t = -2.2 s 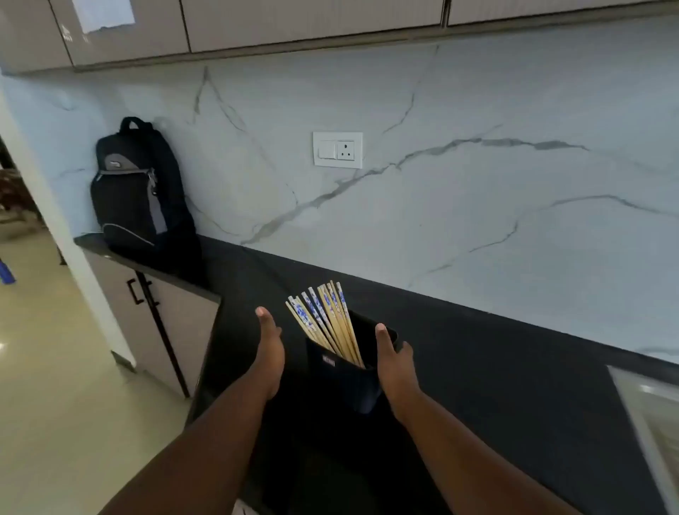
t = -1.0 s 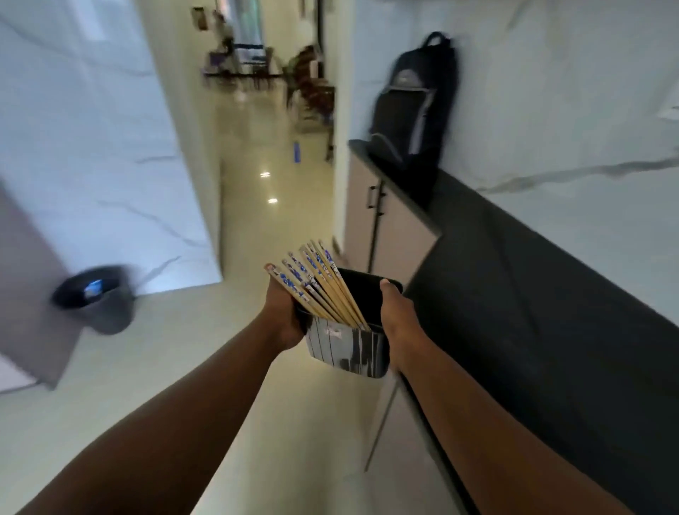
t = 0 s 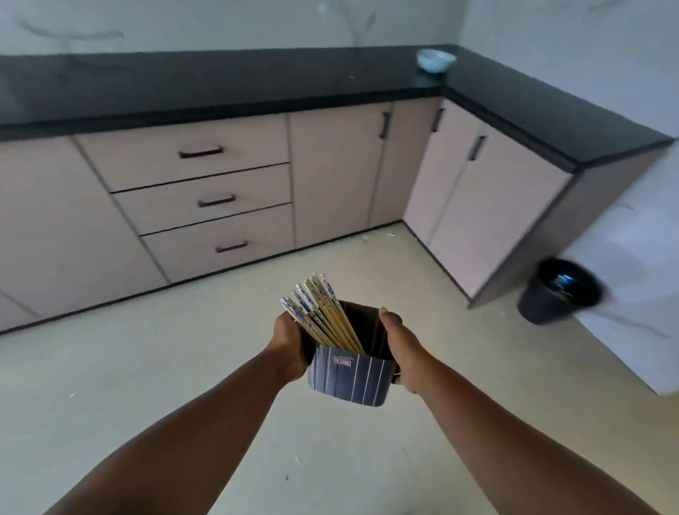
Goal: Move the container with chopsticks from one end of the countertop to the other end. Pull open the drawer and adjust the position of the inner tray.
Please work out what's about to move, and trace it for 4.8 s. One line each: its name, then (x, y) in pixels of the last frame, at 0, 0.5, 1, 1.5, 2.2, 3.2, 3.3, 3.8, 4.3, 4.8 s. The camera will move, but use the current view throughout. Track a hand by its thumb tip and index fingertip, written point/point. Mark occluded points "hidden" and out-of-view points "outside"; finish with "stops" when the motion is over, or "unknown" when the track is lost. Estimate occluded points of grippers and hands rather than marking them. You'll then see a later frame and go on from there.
dark ribbed plastic container: (351, 359) (280, 228) (226, 143) (199, 72) (185, 68) (185, 60) stops
drawer with black handle: (196, 152) (196, 152) (196, 152) (196, 152) (196, 152) (196, 152) (196, 152) (204, 153) (206, 164) (214, 174)
bundle of blue-patterned wooden chopsticks: (325, 317) (244, 200) (193, 118) (169, 46) (158, 45) (152, 34) stops
left hand: (299, 313)/(333, 310) (224, 199)/(250, 195) (170, 113)/(193, 112) (145, 41)/(164, 38) (139, 39)/(161, 38) (161, 95)/(140, 89) (162, 95)/(141, 89) (161, 95)/(140, 89) (158, 93)/(141, 85) (164, 106)/(149, 97)
right hand: (381, 309)/(382, 331) (291, 174)/(299, 195) (235, 91)/(246, 119) (216, 35)/(222, 54) (201, 39)/(205, 55) (197, 165)/(191, 149) (200, 166)/(198, 149) (201, 153)/(197, 154) (216, 182)/(205, 174) (209, 203)/(213, 194)

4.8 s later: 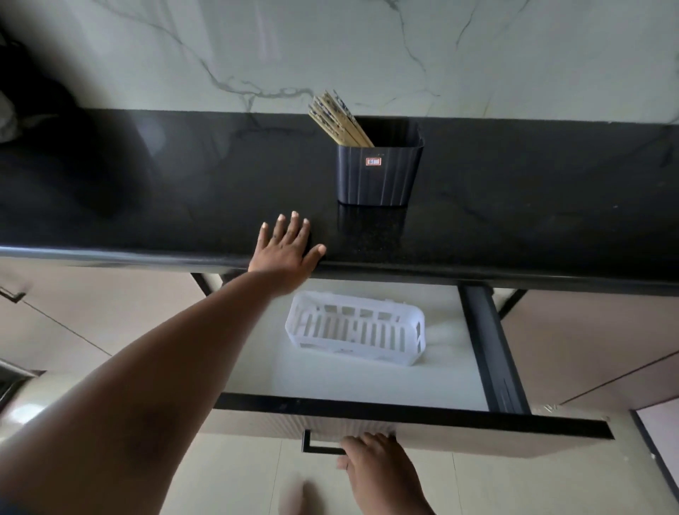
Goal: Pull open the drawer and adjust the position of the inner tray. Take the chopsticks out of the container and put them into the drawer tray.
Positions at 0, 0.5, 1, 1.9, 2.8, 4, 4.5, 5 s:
dark ribbed plastic container: (378, 164) (378, 164) (378, 164) (378, 164) (378, 164) (378, 164) (377, 157) (371, 183)
drawer with black handle: (359, 388) (344, 403) (344, 403) (353, 401) (359, 347) stops
white slotted plastic tray: (356, 328) (356, 350) (354, 375) (354, 351) stops
bundle of blue-patterned wooden chopsticks: (342, 122) (342, 122) (342, 122) (342, 122) (342, 122) (342, 122) (342, 122) (335, 146)
left hand: (320, 246)/(305, 219) (295, 315)/(283, 316) (294, 335)/(281, 343) (306, 387)/(269, 332) (293, 322)/(269, 312) (277, 172)/(302, 200) (290, 103)/(340, 142) (290, 141)/(351, 165)
right hand: (331, 498)/(343, 476) (410, 331)/(423, 331) (411, 353)/(415, 351) (405, 388)/(421, 356) (417, 340)/(438, 329) (422, 192)/(422, 210) (420, 120)/(420, 138) (424, 169)/(424, 180)

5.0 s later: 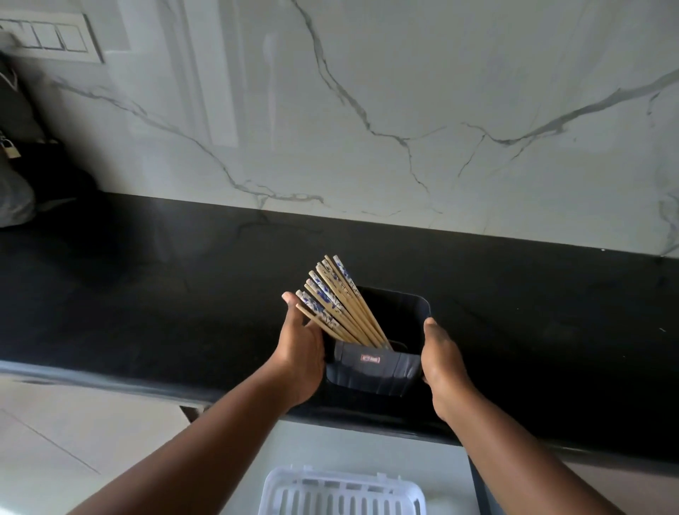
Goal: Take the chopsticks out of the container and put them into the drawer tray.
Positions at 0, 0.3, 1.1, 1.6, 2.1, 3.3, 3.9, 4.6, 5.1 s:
pair of wooden chopsticks: hidden hidden hidden (395, 199) (373, 200) (354, 198) (331, 294) outside outside
bundle of blue-patterned wooden chopsticks: (343, 307) (337, 312) (329, 313) stops
left hand: (297, 289)/(356, 308) (289, 293)/(344, 309) (295, 365)/(278, 331) (302, 244)/(296, 209) (354, 222)/(380, 221) (372, 157)/(367, 158) (321, 234)/(322, 253) (288, 364)/(270, 328) (288, 364)/(271, 329)
right hand: (430, 319)/(428, 321) (427, 313)/(444, 308) (318, 313)/(322, 314) (399, 123)/(399, 132) (378, 115)/(377, 126) (367, 127)/(368, 123) (332, 330)/(333, 325) outside outside

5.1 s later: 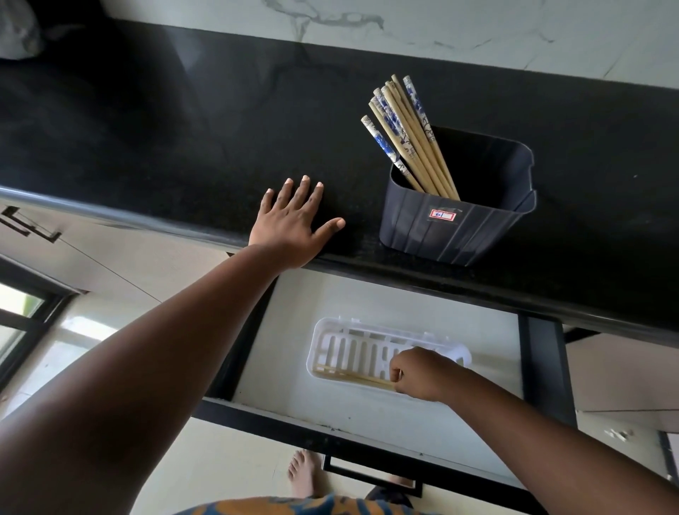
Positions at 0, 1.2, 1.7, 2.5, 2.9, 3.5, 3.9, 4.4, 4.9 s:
pair of wooden chopsticks: hidden (398, 117) outside hidden hidden outside outside outside (389, 368)
left hand: (339, 219)/(319, 182) (339, 218)/(316, 181) (353, 126)/(324, 85) outside outside outside outside outside (348, 221)/(325, 185)
right hand: (401, 382)/(401, 387) (387, 138)/(402, 144) outside outside outside outside outside (439, 87)/(450, 91) (427, 370)/(430, 383)

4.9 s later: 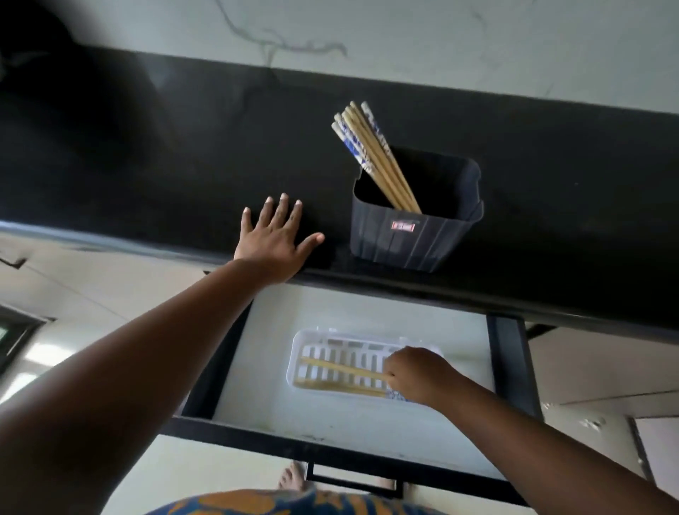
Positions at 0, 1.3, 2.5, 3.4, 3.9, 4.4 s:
small bunch of wooden chopsticks: hidden hidden (364, 130) outside outside outside
left hand: (319, 234)/(297, 201) (318, 235)/(296, 199) (318, 234)/(297, 199) (369, 27)/outside outside outside
right hand: (403, 373)/(405, 385) (368, 189)/(357, 189) (368, 140)/(371, 148) outside outside outside/(448, 8)

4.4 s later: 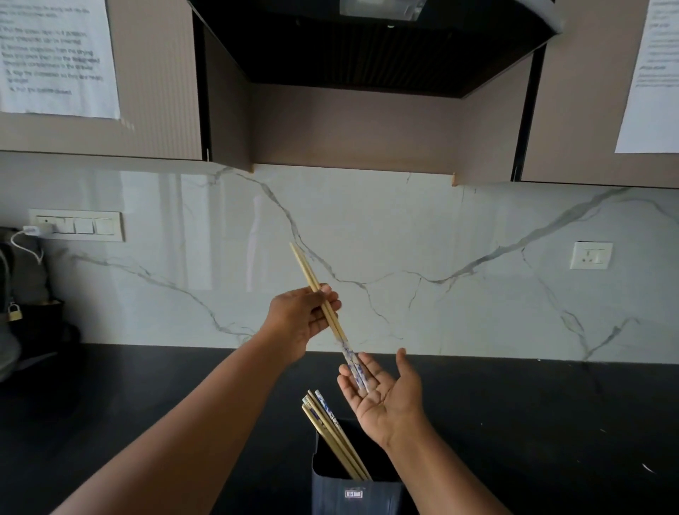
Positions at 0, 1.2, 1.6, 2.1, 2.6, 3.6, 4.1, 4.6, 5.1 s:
small bunch of wooden chopsticks: (330, 316) (319, 506) outside outside outside hidden hidden hidden hidden
bundle of blue-patterned wooden chopsticks: (335, 437) (335, 437) (335, 437) (335, 437) (335, 437) (324, 420) (327, 429) stops
left hand: (327, 294)/(329, 295) (275, 370)/(295, 389) (288, 509)/(265, 470) stops
right hand: (394, 347)/(353, 356) outside outside outside outside (329, 439)/(335, 435) (323, 433)/(335, 440) (334, 429)/(333, 436) (334, 443)/(336, 447)

